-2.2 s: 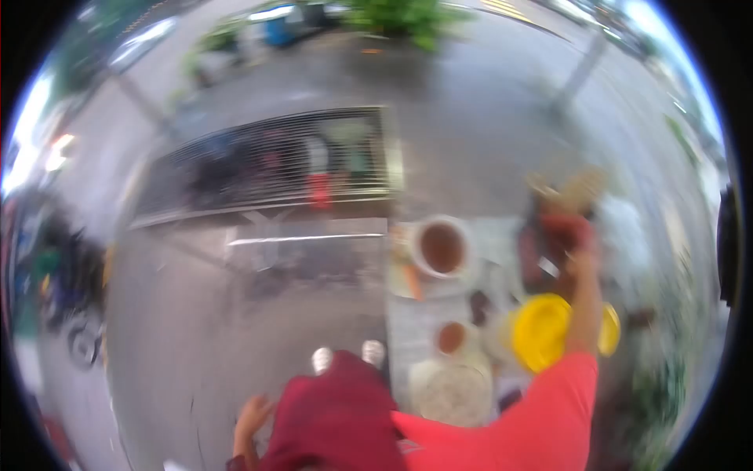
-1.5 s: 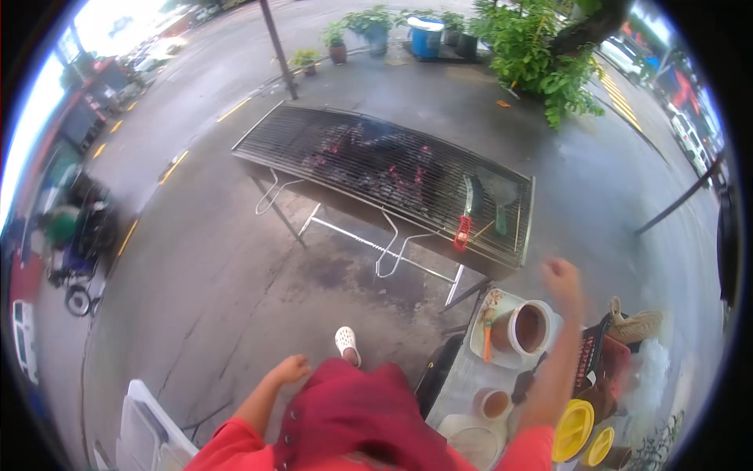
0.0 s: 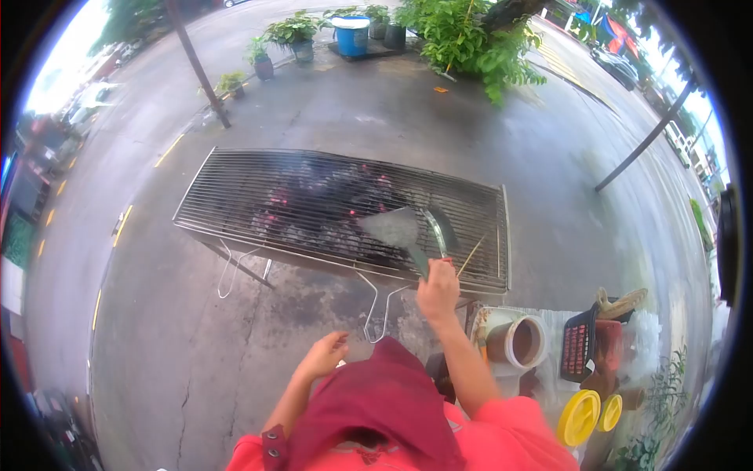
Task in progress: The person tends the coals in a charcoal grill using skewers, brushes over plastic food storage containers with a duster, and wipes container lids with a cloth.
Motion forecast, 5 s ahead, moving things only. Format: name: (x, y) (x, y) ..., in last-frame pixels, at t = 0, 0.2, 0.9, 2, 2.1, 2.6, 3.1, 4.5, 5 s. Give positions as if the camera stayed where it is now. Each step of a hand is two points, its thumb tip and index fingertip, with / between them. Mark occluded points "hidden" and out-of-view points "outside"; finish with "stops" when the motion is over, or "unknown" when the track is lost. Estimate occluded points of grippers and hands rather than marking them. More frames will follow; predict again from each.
green-handled metal scraper: (400, 233) (399, 240) (402, 235) hidden hidden (384, 225) stops
bunch of bamboo skewers: (471, 256) (471, 256) (478, 237) (304, 270) (294, 271) (347, 230) (377, 199) (391, 174) (371, 187)
left hand: (346, 347)/(345, 335) (340, 344)/(339, 331) (437, 284)/(421, 282) (310, 293)/(315, 297) (296, 296)/(301, 300) (293, 352)/(290, 347) (285, 381)/(291, 376) (296, 391)/(298, 385) (298, 383)/(300, 378)
right hand: (424, 275)/(432, 263) (427, 287)/(436, 267) (488, 261)/(492, 258) (330, 281)/(327, 277) (322, 293)/(320, 289) (356, 246)/(355, 243) (381, 202)/(388, 202) (404, 173)/(404, 174) (386, 190)/(388, 192)

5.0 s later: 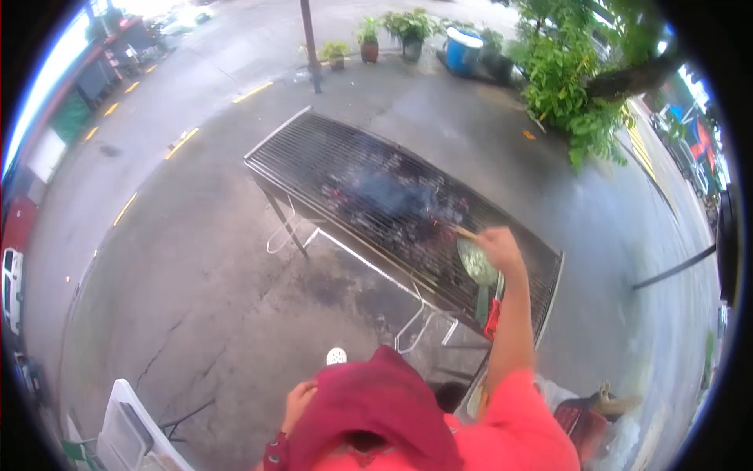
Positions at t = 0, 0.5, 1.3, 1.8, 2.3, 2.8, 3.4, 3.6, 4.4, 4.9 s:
bunch of bamboo skewers: (465, 232) (458, 240) (448, 236) (446, 242) (429, 239) (406, 198) (466, 281) (445, 266) (455, 261) (411, 242)
left hand: (314, 389)/(317, 384) (322, 395)/(322, 389) (337, 403)/(335, 397) (317, 371)/(318, 367) (291, 348)/(293, 345) (289, 326)/(290, 322) (270, 265)/(266, 255) (299, 233)/(288, 211) stops
right hand: (483, 241)/(482, 243) (477, 239)/(478, 240) (462, 235)/(464, 237) (461, 249)/(466, 254) (440, 243)/(441, 245) (428, 204)/(426, 205) (477, 284)/(480, 289) (456, 272)/(457, 273) (474, 274)/(474, 275) (425, 250)/(425, 250)

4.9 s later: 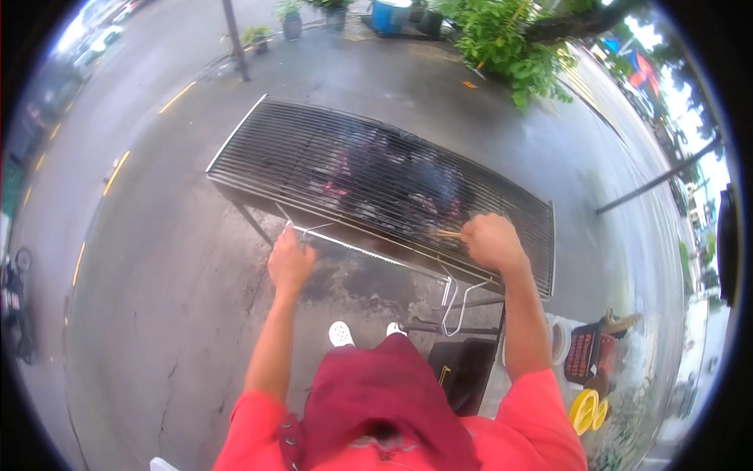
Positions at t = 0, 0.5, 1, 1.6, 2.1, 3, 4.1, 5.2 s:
bunch of bamboo skewers: (449, 234) (488, 237) (490, 220) (450, 238) (467, 245) (455, 216) (452, 212) (466, 180)
right hand: (468, 241)/(465, 240) (510, 245)/(508, 248) (493, 243)/(485, 241) (470, 244)/(468, 245) (486, 250)/(490, 256) (476, 220)/(473, 221) (476, 215)/(474, 220) (492, 184)/(486, 184)

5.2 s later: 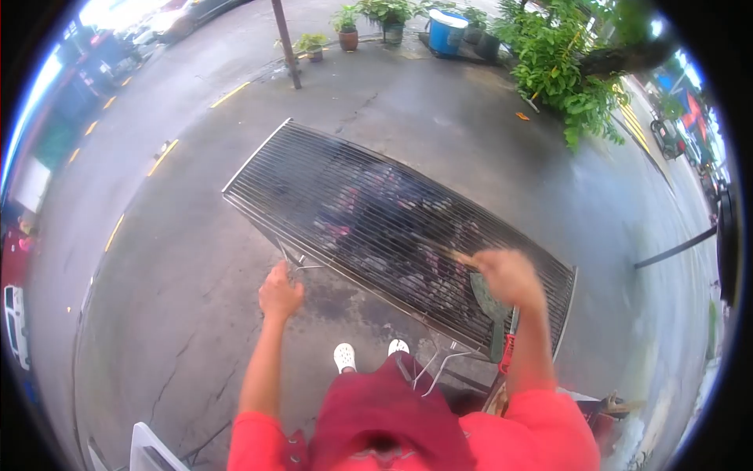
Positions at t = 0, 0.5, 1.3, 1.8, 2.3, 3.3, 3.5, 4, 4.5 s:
green-handled metal scraper: (493, 304) (493, 304) (493, 304) (493, 304) (493, 304) (493, 304) (493, 304) (520, 317) (513, 334)
red-handled wire grill brush: (512, 332) (512, 332) (512, 332) (512, 332) (512, 332) (512, 332) (522, 347) (543, 360) (518, 399)
bunch of bamboo skewers: (456, 256) (434, 230) (466, 371) (390, 320) outside (548, 310) (522, 324) (539, 333) (481, 326)
left hand: (297, 283)/(284, 263) (294, 286)/(282, 263) outside (266, 402)/(284, 385) (244, 432)/(248, 411) (438, 461)/(451, 435) (436, 398)/(436, 385) (462, 388)/(465, 376) (285, 286)/(270, 278)
right hand: (485, 265)/(480, 263) (454, 217)/(451, 221) (471, 401)/(477, 389) (429, 339)/(427, 334) outside (530, 322)/(540, 319) (502, 348)/(518, 347) (517, 351)/(530, 358) (498, 350)/(499, 347)

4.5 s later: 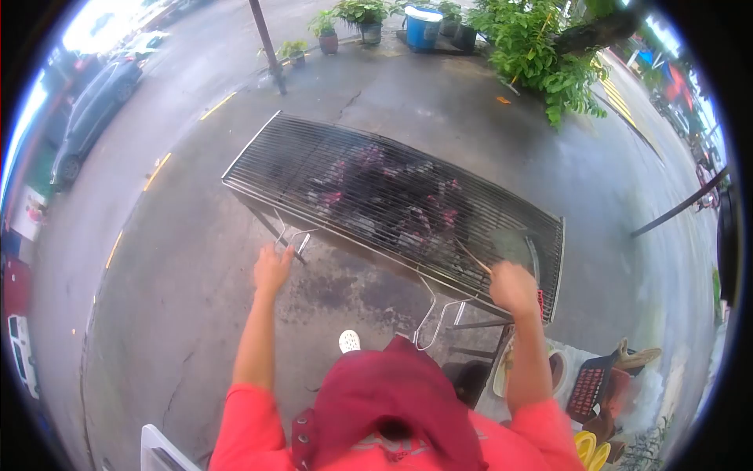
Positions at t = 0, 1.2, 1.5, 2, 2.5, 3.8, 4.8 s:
bunch of bamboo skewers: (478, 261) (463, 262) (496, 264) (492, 260) (494, 242) (482, 251) (455, 221)
left hand: (288, 250)/(273, 246) (292, 250)/(276, 247) (291, 250)/(275, 246) (290, 250)/(274, 248) (290, 250)/(275, 249) (290, 249)/(274, 248) (291, 245)/(286, 236)
right hand: (498, 282)/(499, 281) (480, 272)/(482, 273) (509, 275)/(512, 278) (502, 274)/(501, 273) (509, 245)/(508, 247) (500, 262)/(496, 260) (462, 244)/(465, 249)

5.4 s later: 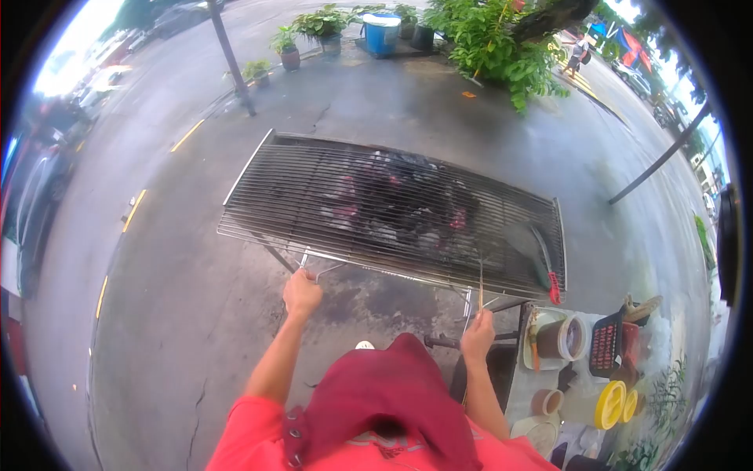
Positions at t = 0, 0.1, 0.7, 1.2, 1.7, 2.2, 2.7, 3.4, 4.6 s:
bunch of bamboo skewers: (481, 290) (480, 299) (496, 320) (375, 146) (385, 142) (369, 144) (389, 139) (382, 147) (449, 183)
wire grill grate with handles: (391, 214) (389, 220) (373, 264) (359, 255) (336, 260) stops
left hand: (310, 286)/(310, 278) (311, 294)/(309, 285) (302, 339)/(299, 330) stops
right hand: (479, 314)/(478, 313) (479, 321)/(477, 320) (499, 341)/(497, 340) (388, 137)/(389, 139) (397, 131)/(401, 133) (381, 132)/(383, 134) (401, 132)/(402, 133) (397, 136)/(398, 138) (468, 176)/(468, 177)

